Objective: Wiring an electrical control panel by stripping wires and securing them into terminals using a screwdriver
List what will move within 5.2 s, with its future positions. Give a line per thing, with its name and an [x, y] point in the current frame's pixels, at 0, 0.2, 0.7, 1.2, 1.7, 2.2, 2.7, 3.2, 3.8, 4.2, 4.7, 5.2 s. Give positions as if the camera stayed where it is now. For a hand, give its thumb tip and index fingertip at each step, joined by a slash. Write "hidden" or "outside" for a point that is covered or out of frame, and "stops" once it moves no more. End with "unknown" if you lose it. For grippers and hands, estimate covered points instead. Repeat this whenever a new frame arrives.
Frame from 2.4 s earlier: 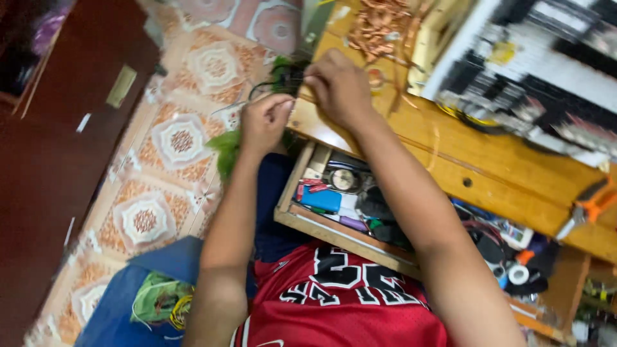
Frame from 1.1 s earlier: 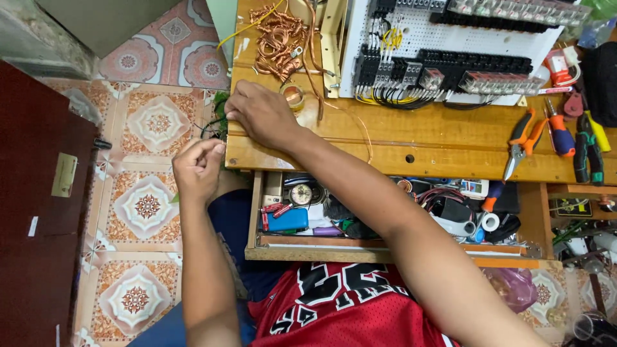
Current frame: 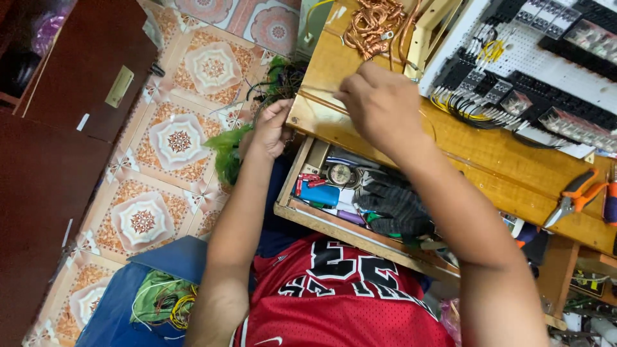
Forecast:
thin copper wire: [323, 93] [360, 112] [399, 130] [446, 145] [448, 145] [455, 145] [446, 143] [453, 146] [471, 152] [465, 152] [511, 175] [498, 169]
left hand: [293, 106]/[295, 102] [290, 102]/[292, 101] [284, 99]/[274, 76] [469, 151]/[475, 132] [519, 173]/[517, 171] [525, 167]/[520, 167] [515, 162]/[512, 164] [536, 171]/[540, 167] [559, 227]/[559, 209] [559, 194]/[571, 188] [554, 187]/[564, 192] [552, 196]/[557, 190]
right hand: [335, 91]/[352, 93] [404, 119]/[418, 122] [494, 164]/[500, 164] [534, 181]/[530, 175] [536, 183]/[536, 178] [555, 176]/[559, 181] [551, 181]/[558, 186] [552, 187]/[559, 187] [571, 186]/[576, 191] [572, 188]/[580, 193] outside outside

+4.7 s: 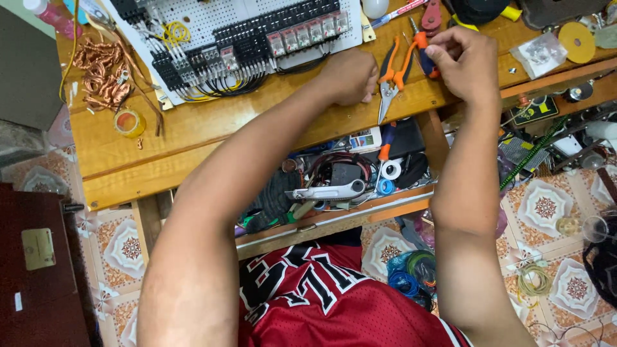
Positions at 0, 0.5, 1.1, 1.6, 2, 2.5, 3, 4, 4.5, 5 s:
silver utility knife: [329, 192] [329, 192] [320, 193] [380, 118] [363, 103] [343, 99] [338, 100] stops
left hand: [365, 93]/[367, 94] [371, 101]/[367, 94] [376, 100]/[370, 98] [379, 106]/[376, 100] [372, 98]/[372, 96] [372, 92]/[360, 84] stops
right hand: [426, 51]/[427, 46] [429, 51]/[429, 48] [332, 206]/[322, 184] [380, 133]/[364, 114] [394, 103]/[361, 93] [369, 99]/[341, 93] [360, 101]/[336, 93] stops

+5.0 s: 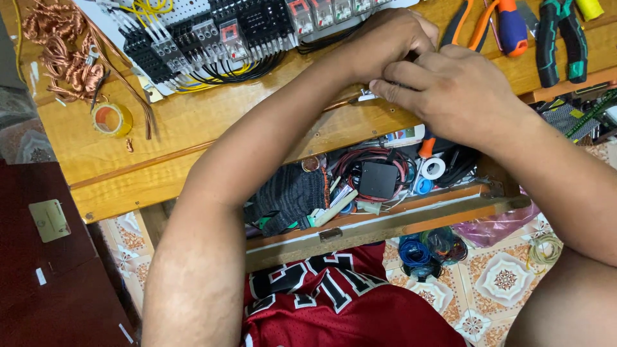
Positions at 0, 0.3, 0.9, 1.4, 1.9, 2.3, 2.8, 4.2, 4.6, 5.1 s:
thin copper wire: [335, 105] [334, 105] [335, 105] [335, 105] [340, 107] [385, 113] [318, 137] [256, 149] [257, 154] [257, 148]
silver utility knife: [370, 93] [369, 94] [369, 96] [370, 95] [373, 177] [402, 175] stops
small black insulation clump: hidden hidden hidden hidden hidden hidden hidden [374, 69] [370, 73] [386, 82]
left hand: [417, 72]/[408, 69] [416, 68]/[407, 62] [413, 70]/[407, 66] [413, 69]/[407, 69] [437, 81]/[426, 77] [441, 77]/[438, 76] [379, 55]/[365, 40] [370, 91]/[363, 100] [362, 89]/[366, 97] [371, 94]/[366, 105]
right hand: [405, 94]/[372, 85] [405, 92]/[371, 84] [410, 96]/[374, 87] [411, 96]/[375, 85] [385, 185]/[370, 169] [410, 111]/[415, 91] [368, 77]/[377, 66] [569, 13]/[566, 7] [404, 68]/[408, 52] [399, 84]/[397, 83]

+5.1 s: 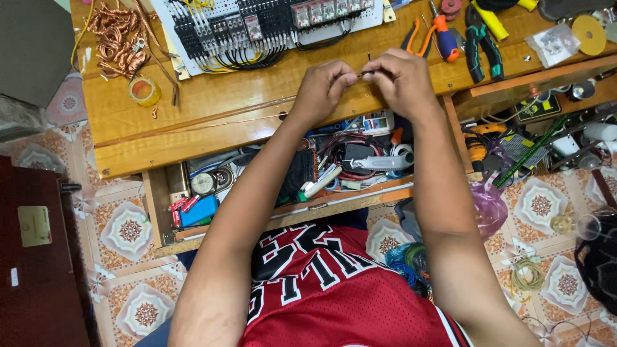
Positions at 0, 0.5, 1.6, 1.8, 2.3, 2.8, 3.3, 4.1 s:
thin copper wire: [265, 118] [264, 117] [262, 122] [260, 121] [265, 120] [271, 92] [269, 93] [265, 98]
small black insulation clump: [364, 73] [404, 37] [148, 122] stops
left hand: [353, 75]/[350, 84] [349, 71]/[348, 81] [356, 85]/[358, 85] [353, 82]/[353, 81] [353, 82]/[348, 84] [337, 69]/[336, 65] [331, 69]/[333, 65] [326, 67]/[328, 64]
right hand: [374, 72]/[372, 70] [407, 40]/[403, 26] [250, 62]/[243, 51] [371, 25]/[371, 30] [351, 76]/[355, 75] [365, 53]/[369, 56] [366, 47]/[368, 52] [365, 46]/[378, 36]

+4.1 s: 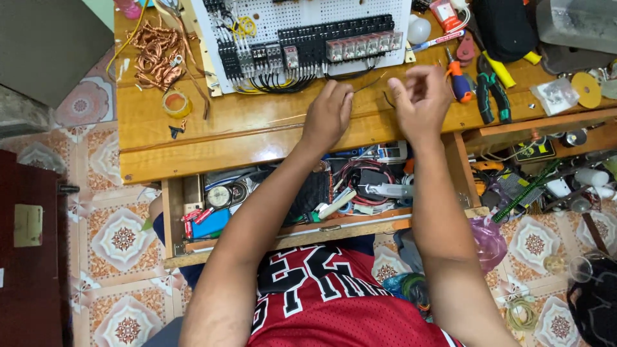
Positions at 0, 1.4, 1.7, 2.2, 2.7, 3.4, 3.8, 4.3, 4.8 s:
thin copper wire: [291, 118] [287, 127] [288, 127] [287, 128] [286, 125] [287, 129] stops
left hand: [352, 95]/[353, 91] [349, 100]/[351, 101] [354, 101]/[355, 103] [355, 105]/[357, 103] [351, 102]/[354, 100] [356, 113]/[361, 111] [357, 107]/[363, 105] [357, 114]/[360, 114] [357, 125]/[360, 125]
right hand: [389, 79]/[402, 71] [354, 101]/[354, 91] [355, 102]/[353, 94] [359, 102]/[354, 104] [355, 105]/[358, 97] [356, 110]/[364, 121] [363, 105]/[364, 117] [356, 109]/[367, 114] [362, 121]/[369, 127]

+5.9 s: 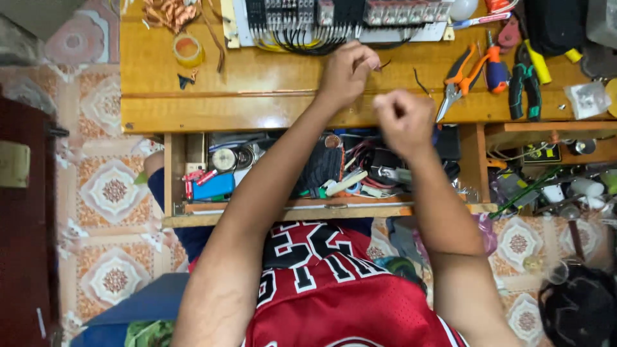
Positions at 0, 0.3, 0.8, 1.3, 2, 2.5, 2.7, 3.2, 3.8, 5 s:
thin copper wire: [294, 93] [294, 90] [304, 89] [306, 88] [311, 88] [308, 88] [310, 91] [321, 90] [321, 89] [277, 95]
left hand: [367, 64]/[375, 73] [383, 66]/[380, 73] [390, 90]/[391, 88] [400, 120]/[400, 104] [399, 134]/[384, 109] [396, 128]/[390, 109] [399, 125]/[396, 116] [411, 108]/[401, 106] [403, 124]/[397, 118] [401, 102]/[397, 101]
right hand: [378, 103]/[383, 121] [377, 84]/[387, 87] [389, 94]/[402, 102] [393, 117]/[405, 133] [409, 140]/[420, 160] [415, 143]/[421, 161] [420, 127]/[421, 142] [400, 116]/[404, 132] [408, 131]/[411, 150] [437, 139]/[441, 139]

